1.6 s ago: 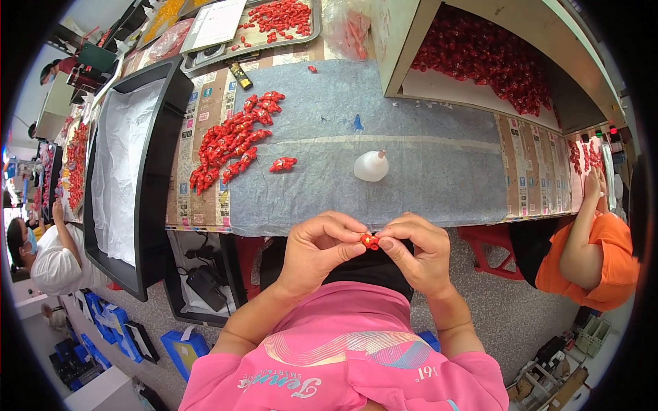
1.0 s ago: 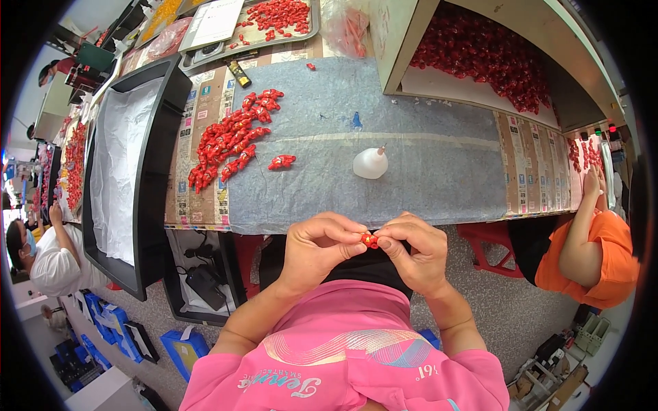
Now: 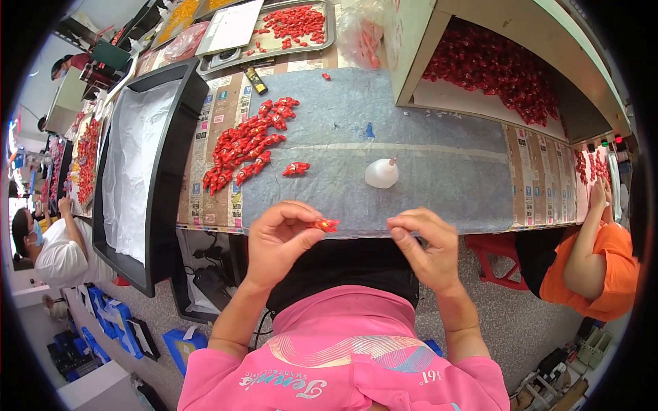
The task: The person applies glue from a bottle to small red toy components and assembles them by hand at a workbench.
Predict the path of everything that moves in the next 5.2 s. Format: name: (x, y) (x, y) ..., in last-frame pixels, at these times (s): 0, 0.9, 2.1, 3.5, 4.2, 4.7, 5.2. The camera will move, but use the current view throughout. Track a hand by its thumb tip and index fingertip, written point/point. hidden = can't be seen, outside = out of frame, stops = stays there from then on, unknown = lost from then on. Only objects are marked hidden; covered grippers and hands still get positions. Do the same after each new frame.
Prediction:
white glue bottle: (381, 173) (381, 173) (381, 173) (439, 222) (430, 221) (428, 226) (426, 230)
small red toy figure: (325, 225) (310, 211) (250, 182) stops
small red toy figure: hidden hidden (442, 150) (360, 210) (362, 216) stops
left hand: (320, 235)/(314, 220) (302, 218)/(297, 208) (342, 235)/(343, 226) (357, 220)/(363, 199) (358, 226)/(364, 205) (360, 228)/(365, 207) (363, 232)/(355, 216)
right hand: (395, 231)/(393, 221) (393, 223)/(393, 218) (447, 163)/(450, 146) (422, 239)/(445, 207) (418, 235)/(434, 209) unknown

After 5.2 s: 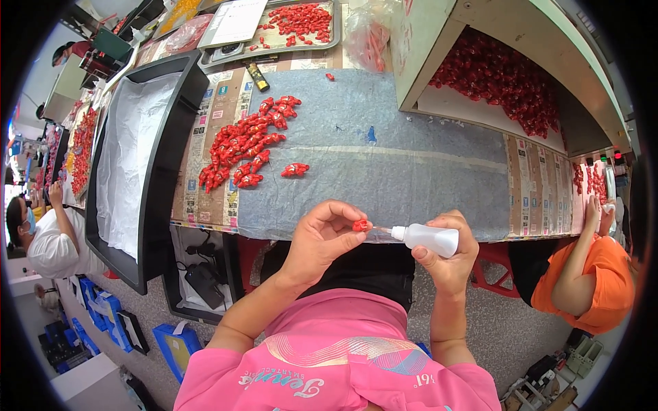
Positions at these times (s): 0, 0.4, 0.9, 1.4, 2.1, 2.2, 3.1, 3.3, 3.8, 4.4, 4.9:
white glue bottle: (427, 239) (427, 241) (425, 238) (425, 235) (433, 218) (425, 203) (395, 176) stops
small red toy figure: (362, 225) (360, 224) (359, 222) (361, 222) (359, 223) (356, 225) (348, 234) (357, 241) (354, 234) (370, 245) (375, 245)
tiny red toy part: hidden hidden hidden hidden hidden hidden hidden hidden (452, 126) (379, 241) (380, 244)
left hand: (362, 236)/(356, 220) (363, 236)/(353, 221) (362, 233)/(358, 217) (361, 234)/(360, 216) (359, 236)/(354, 219) (359, 235)/(351, 220) (354, 246)/(339, 229) (360, 255)/(349, 237) (355, 247)/(347, 228) (366, 253)/(361, 239) (366, 255)/(369, 241)
right hand: (412, 251)/(433, 225) (410, 253)/(431, 228) (414, 250)/(430, 225) (412, 246)/(429, 221) (422, 227)/(437, 208) (412, 211)/(428, 195) (473, 114)/(472, 99) (446, 90)/(442, 79) (464, 119)/(457, 116) (388, 243)/(383, 235) (387, 246)/(386, 240)

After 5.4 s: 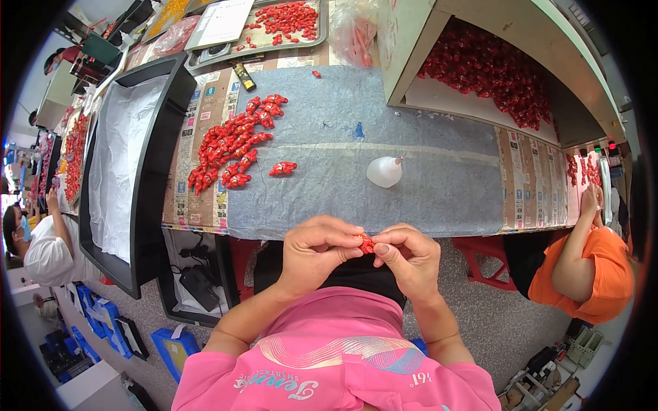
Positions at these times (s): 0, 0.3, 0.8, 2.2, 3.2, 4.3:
small red toy figure: (366, 245) (367, 245) (368, 248) (363, 253) (283, 175) hidden
left hand: (358, 253)/(359, 243) (359, 255)/(358, 244) (358, 257)/(357, 244) (355, 261)/(355, 248) (276, 185)/(274, 176) (271, 182)/(272, 177)
right hand: (378, 246)/(375, 241) (379, 247)/(376, 241) (380, 253)/(378, 245) (372, 256)/(374, 247) (481, 99)/(497, 81) (467, 44)/(472, 37)

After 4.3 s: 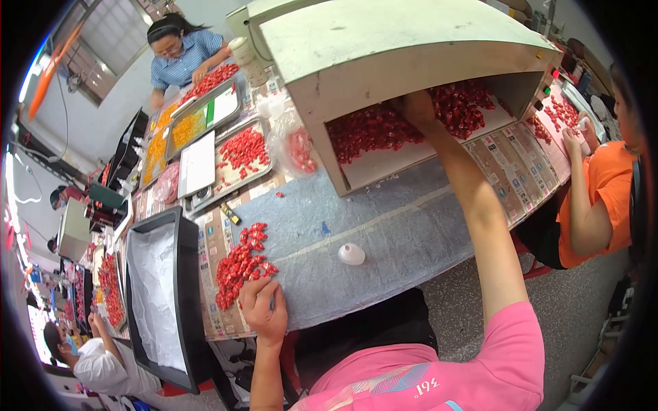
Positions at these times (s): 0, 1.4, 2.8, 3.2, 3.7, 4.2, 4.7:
white glue bottle: (352, 254) (352, 254) (391, 271) stops
small red toy figure: hidden (317, 240) (338, 292) (344, 291) stops
left hand: (277, 288)/(275, 285) (312, 255)/(312, 235) (342, 301)/(340, 282) (342, 296)/(344, 279) stops
right hand: (389, 93)/(390, 84) (381, 247)/(369, 224) (393, 284)/(398, 256) (393, 280)/(397, 257) stops

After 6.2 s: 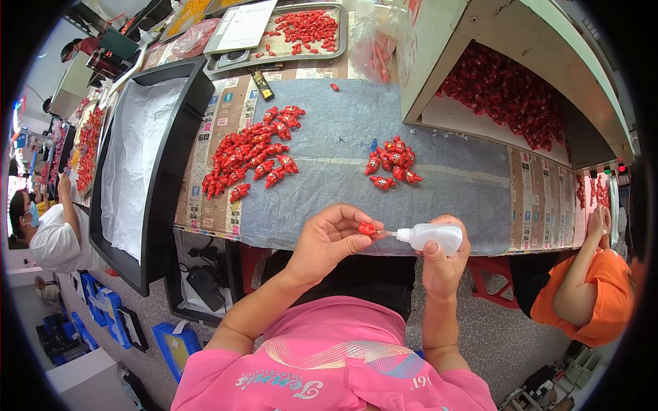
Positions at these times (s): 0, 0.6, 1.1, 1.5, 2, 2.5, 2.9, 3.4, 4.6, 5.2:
white glue bottle: (432, 237) (432, 236) (436, 234) (389, 210) stops
small red toy figure: (367, 229) (369, 229) (369, 229) (349, 233) (354, 242) (348, 242) (368, 254) (374, 259) stops
tiny red toy part: hidden hidden hidden hidden hidden (445, 134) (378, 253) (380, 258) (382, 259) (380, 264)
left hand: (369, 240)/(367, 223) (370, 240)/(370, 223) (370, 241)/(366, 223) (351, 244)/(343, 225) (352, 252)/(349, 234) (350, 252)/(344, 234) (368, 264)/(360, 246) (370, 262)/(368, 255) (367, 266)/(368, 255) (366, 268)/(366, 259)
right hand: (429, 244)/(433, 225) (430, 242)/(434, 223) (432, 241)/(439, 221) (386, 223)/(398, 200) (453, 119)/(452, 105) (451, 135)/(450, 128) (380, 262)/(383, 253) (381, 263)/(385, 256) (389, 259)/(386, 252) (384, 265)/(386, 257)

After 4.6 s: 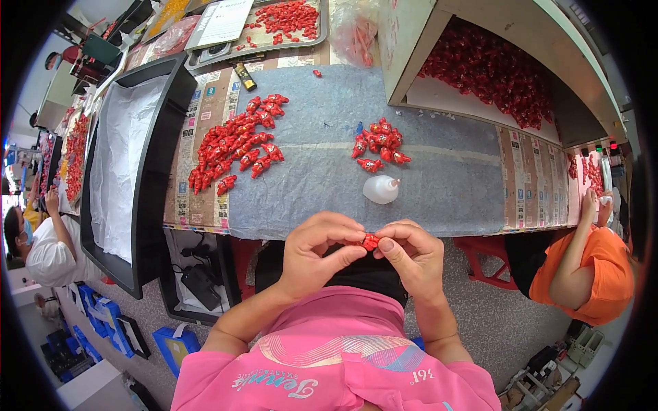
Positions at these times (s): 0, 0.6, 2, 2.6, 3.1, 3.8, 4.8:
white glue bottle: (380, 189) (380, 189) (380, 189) (380, 189) (397, 193) (436, 224) (422, 222)
small red toy figure: (370, 242) (369, 245) (357, 243) (298, 183) (274, 166) stops
small red toy figure: (370, 164) (370, 164) (370, 164) (370, 164) (370, 164) (351, 196) (354, 211)
left hand: (360, 250)/(360, 239) (359, 252)/(359, 243) (352, 252)/(349, 247) (297, 198)/(292, 190) (348, 182)/(358, 171) (355, 212)/(355, 185) (354, 221)/(360, 198)
right hand: (382, 242)/(379, 235) (378, 249)/(379, 240) (369, 244)/(372, 237) (403, 208)/(410, 192) (387, 205)/(401, 175) (423, 239)/(445, 208) (412, 230)/(426, 208)

